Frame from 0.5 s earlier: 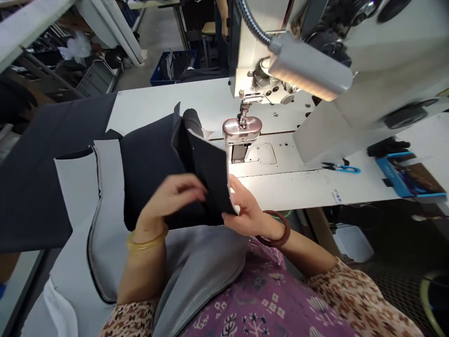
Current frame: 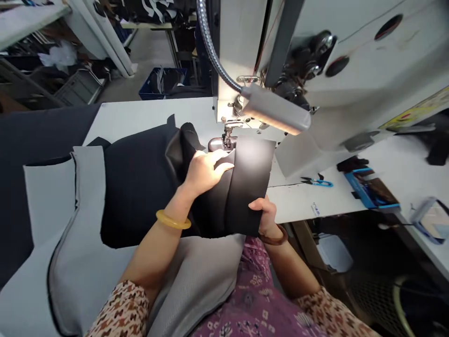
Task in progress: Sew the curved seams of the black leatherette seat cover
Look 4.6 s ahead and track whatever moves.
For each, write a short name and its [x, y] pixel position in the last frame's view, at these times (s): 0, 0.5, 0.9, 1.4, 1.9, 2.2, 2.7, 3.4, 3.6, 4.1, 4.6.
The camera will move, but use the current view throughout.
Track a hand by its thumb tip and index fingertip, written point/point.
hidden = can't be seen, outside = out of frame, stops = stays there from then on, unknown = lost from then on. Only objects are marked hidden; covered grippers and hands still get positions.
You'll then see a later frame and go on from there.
black leatherette seat cover with grey backing: [151, 192] [162, 180] [160, 180] [161, 179] [161, 178] [161, 177] stops
left hand: [228, 164]/[227, 159] [225, 160]/[231, 151] [221, 158]/[226, 149] [222, 156]/[225, 147] [222, 156]/[222, 144] [221, 154]/[222, 145] [221, 152]/[221, 145] [222, 163]/[228, 152] [224, 162]/[230, 153] [225, 168]/[231, 156] [228, 169]/[234, 158]
right hand: [252, 206]/[248, 198] [250, 179]/[242, 181] [246, 175]/[239, 176] [247, 174]/[239, 173] [247, 174]/[238, 172] [247, 173]/[240, 174] [247, 172]/[240, 172] [247, 167]/[240, 167] [248, 164]/[240, 165] [250, 166]/[238, 163] [249, 162]/[242, 159]

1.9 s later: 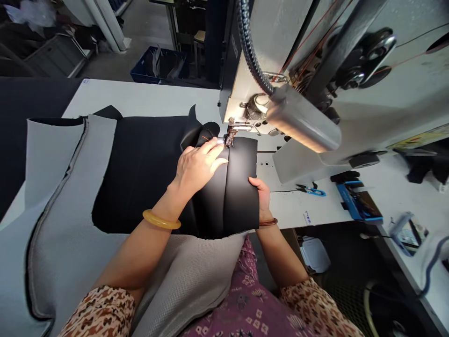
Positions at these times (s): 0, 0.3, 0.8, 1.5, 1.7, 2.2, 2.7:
left hand: [223, 159]/[224, 146] [222, 157]/[223, 147] [222, 155]/[221, 146] [222, 167]/[230, 155] [224, 166]/[232, 156] [225, 172]/[232, 160] [227, 174]/[235, 162]
right hand: [247, 180]/[238, 178] [248, 180]/[240, 180] [247, 178]/[240, 177] [249, 173]/[241, 172] [250, 171]/[241, 170] [252, 173]/[239, 168] [251, 168]/[243, 164]

